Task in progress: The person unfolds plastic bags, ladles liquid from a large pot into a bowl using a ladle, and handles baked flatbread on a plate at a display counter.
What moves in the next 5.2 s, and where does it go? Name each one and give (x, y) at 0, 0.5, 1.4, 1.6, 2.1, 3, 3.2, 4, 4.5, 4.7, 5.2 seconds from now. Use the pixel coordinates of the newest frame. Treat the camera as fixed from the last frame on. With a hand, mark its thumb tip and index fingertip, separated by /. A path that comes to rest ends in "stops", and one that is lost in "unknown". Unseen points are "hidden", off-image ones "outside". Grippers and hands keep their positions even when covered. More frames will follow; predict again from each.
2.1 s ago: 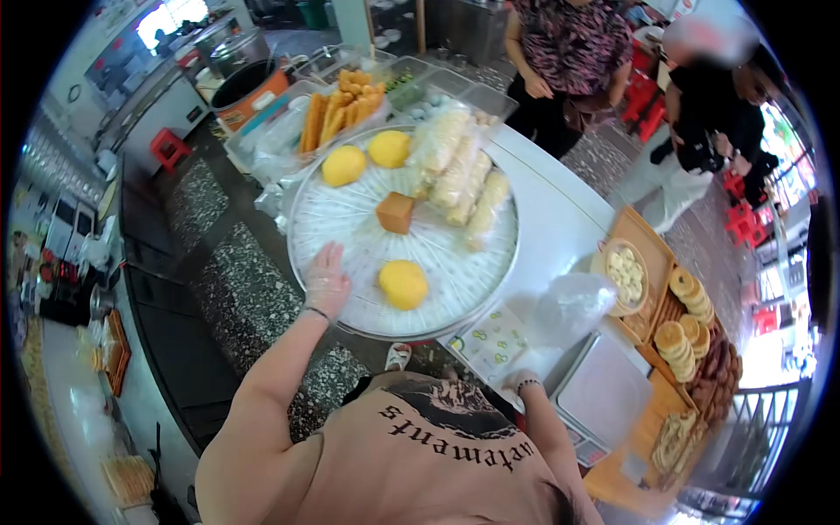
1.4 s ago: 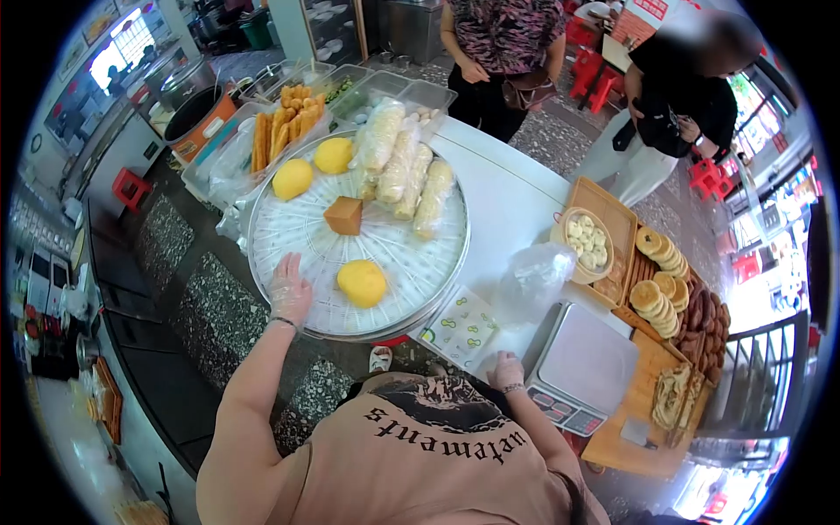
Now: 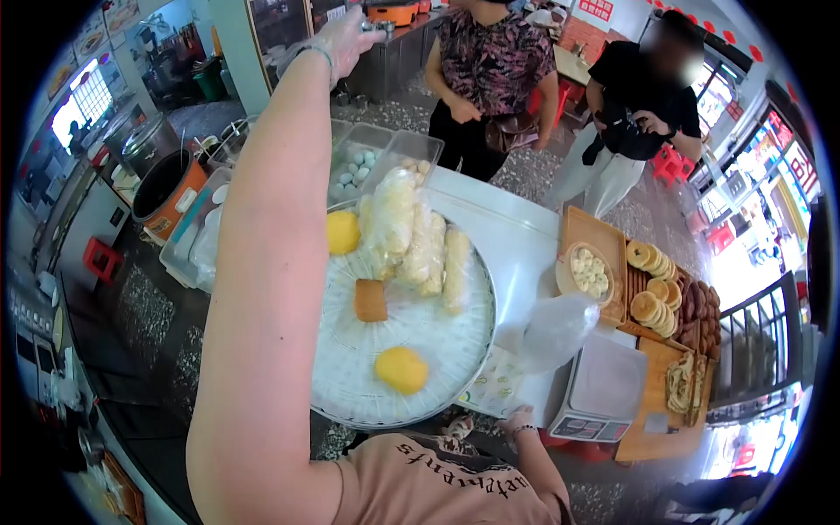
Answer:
left hand: (359, 7)/(363, 16) (356, 22)/(371, 38) (345, 335)/(341, 307) stops

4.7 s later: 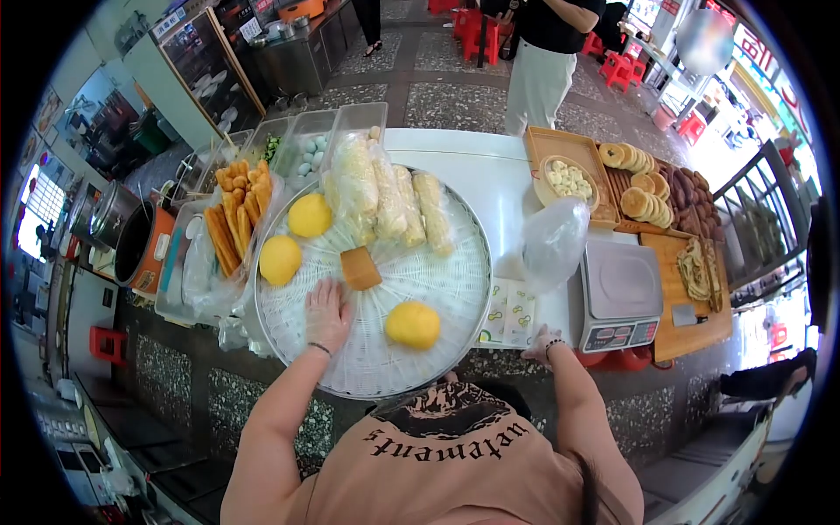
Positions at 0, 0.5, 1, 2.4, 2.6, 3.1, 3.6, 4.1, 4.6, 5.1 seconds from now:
left hand: (345, 305)/(335, 281) (346, 305)/(335, 281) (346, 304)/(336, 281) (344, 304)/(335, 281) (344, 304)/(335, 281) (343, 303)/(335, 281) (344, 305)/(335, 284) (342, 304)/(332, 282) (315, 358)/(306, 337) (254, 419)/(239, 397)
right hand: (525, 356)/(549, 322) (524, 355)/(548, 321) (524, 356)/(550, 321) (525, 355)/(549, 320) (525, 356)/(549, 320) (527, 354)/(548, 319) (527, 356)/(547, 323) (524, 355)/(545, 321) (505, 333)/(501, 325) (241, 417)/(230, 401)

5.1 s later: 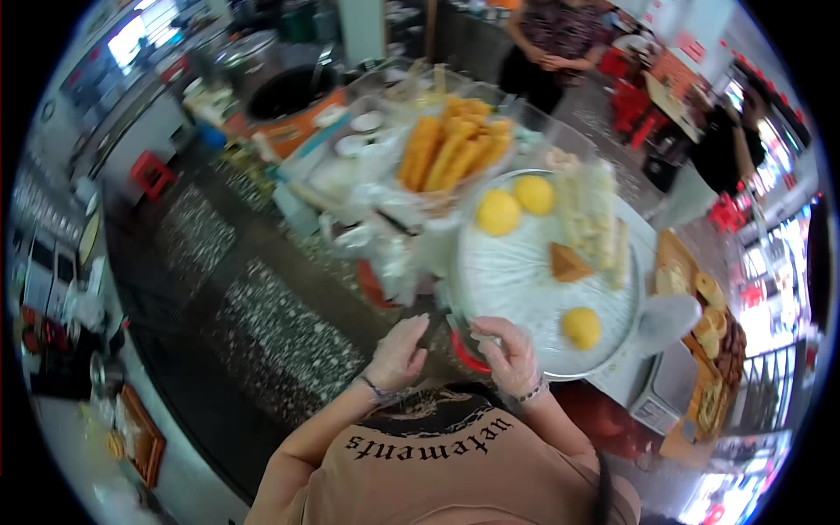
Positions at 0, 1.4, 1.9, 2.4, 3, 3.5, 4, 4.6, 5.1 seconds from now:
large round steel pot lid: (247, 51) (247, 51) (252, 54) (219, 30) (215, 39) (204, 43) stops
left hand: (422, 347)/(425, 316) (160, 202)/(160, 204) (161, 146)/(162, 149) (171, 126)/(173, 128) (178, 97)/(180, 97) (190, 96)/(190, 98) (181, 74)/(182, 74) (181, 92)/(185, 94) (181, 90)/(188, 94)
right hand: (480, 342)/(478, 321) (203, 71)/(213, 62) (252, 45)/(255, 42) (219, 22)/(220, 19) (217, 30)/(218, 28) (205, 31)/(207, 32) (189, 34)/(189, 28) (233, 104)/(239, 104) (237, 106)/(239, 109)

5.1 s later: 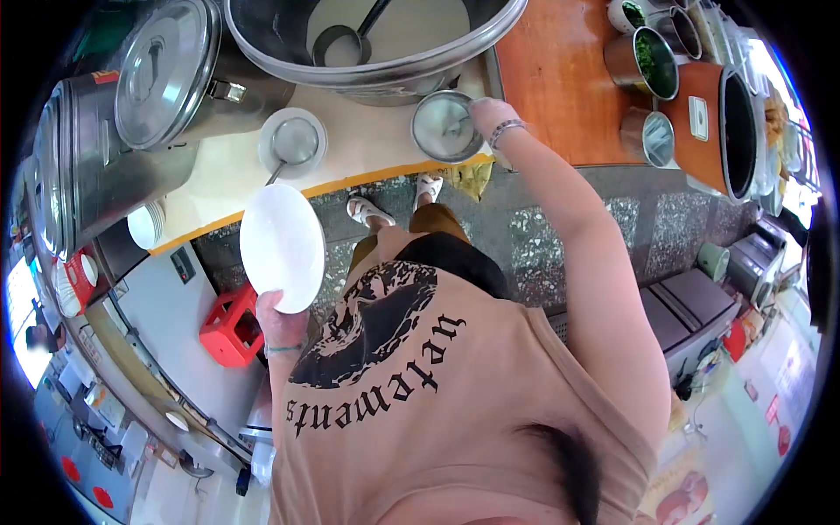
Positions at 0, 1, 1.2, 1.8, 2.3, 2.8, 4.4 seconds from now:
white bowl: (282, 247) (318, 232) (324, 223) (382, 167) (321, 218) (278, 238) (238, 191)
small metal spoon: (458, 123) (439, 134) (441, 132) (434, 139) (454, 126) stops
long-handled steel ladle: (369, 20) (369, 20) (369, 20) (369, 20) (369, 20) (388, 20) (363, 10)
left hand: (275, 290)/(279, 256) (307, 274)/(311, 250) (315, 263)/(310, 237) (365, 200)/(348, 175) (314, 264)/(303, 229) (263, 288)/(274, 248) (190, 247)/(211, 204)
right hand: (481, 114)/(479, 113) (455, 142)/(458, 143) (454, 141)/(451, 142) (472, 154)/(468, 149) (516, 60)/(517, 50) outside (449, 20)/(478, 44)

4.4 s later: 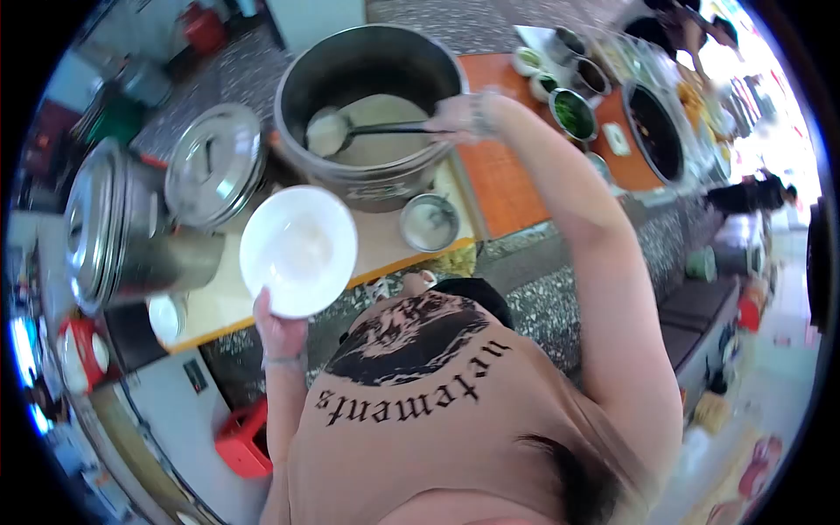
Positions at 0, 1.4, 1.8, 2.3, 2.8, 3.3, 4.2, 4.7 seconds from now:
white bowl: (299, 249) (327, 112) (327, 112) (325, 120) (289, 147) (269, 181) (284, 157) (304, 140)
long-handled steel ladle: (374, 129) (450, 59) (452, 45) (424, 90) (412, 94) (376, 126) (405, 94) (430, 88)
left hand: (260, 285)/(275, 260) (290, 124)/(306, 119) (288, 128)/(307, 121) (284, 135)/(304, 123) (247, 174)/(266, 154) (229, 214)/(246, 192) (245, 183)/(265, 165) (262, 161)/(285, 146)
right hand: (426, 129)/(444, 141) (579, 156)/(570, 161) (584, 173)/(575, 167) (549, 193)/(550, 171) (462, 125)/(452, 120) (411, 130)/(411, 127) (527, 137)/(506, 128) (581, 180)/(554, 146)

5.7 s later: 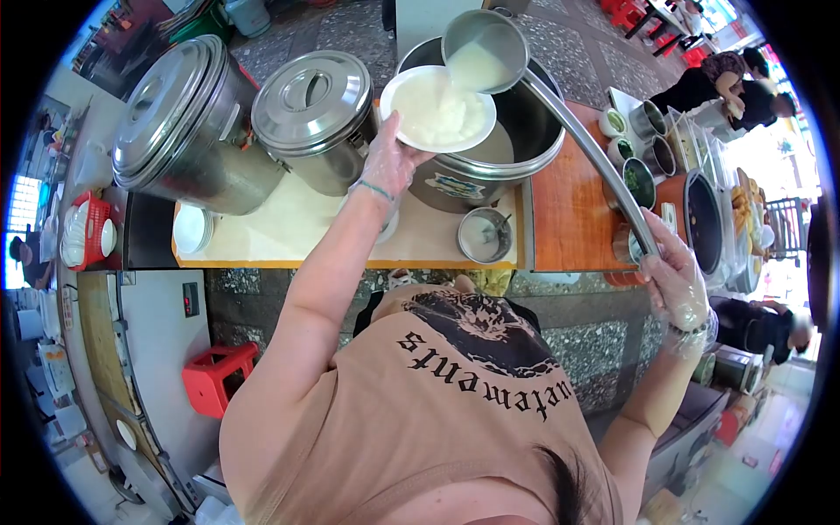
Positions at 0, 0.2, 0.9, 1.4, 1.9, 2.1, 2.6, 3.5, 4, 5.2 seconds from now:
white bowl: (437, 109) (439, 107) (431, 98) (423, 97) (433, 91) (439, 93) (521, 128) (672, 154) (619, 158) (621, 109)
long-handled steel ladle: (562, 113) (557, 110) (572, 95) (552, 110) (557, 94) (560, 98) (563, 127) (608, 107) (608, 107) hidden
left hand: (397, 107)/(415, 105) (397, 106)/(415, 103) (392, 97)/(414, 97) (387, 93)/(410, 93) (393, 90)/(416, 90) (393, 90)/(416, 89) (467, 116)/(481, 114) (603, 141)/(605, 146) (569, 146)/(577, 153) (611, 75)/(606, 56)
right hand: (648, 260)/(645, 212) (643, 258)/(643, 212) (653, 251)/(646, 208) (614, 262)/(619, 221) (614, 259)/(622, 217) (613, 215)/(611, 184) (571, 131)/(566, 114) (676, 173)/(648, 156) (627, 171)/(605, 160) (611, 203)/(608, 195)

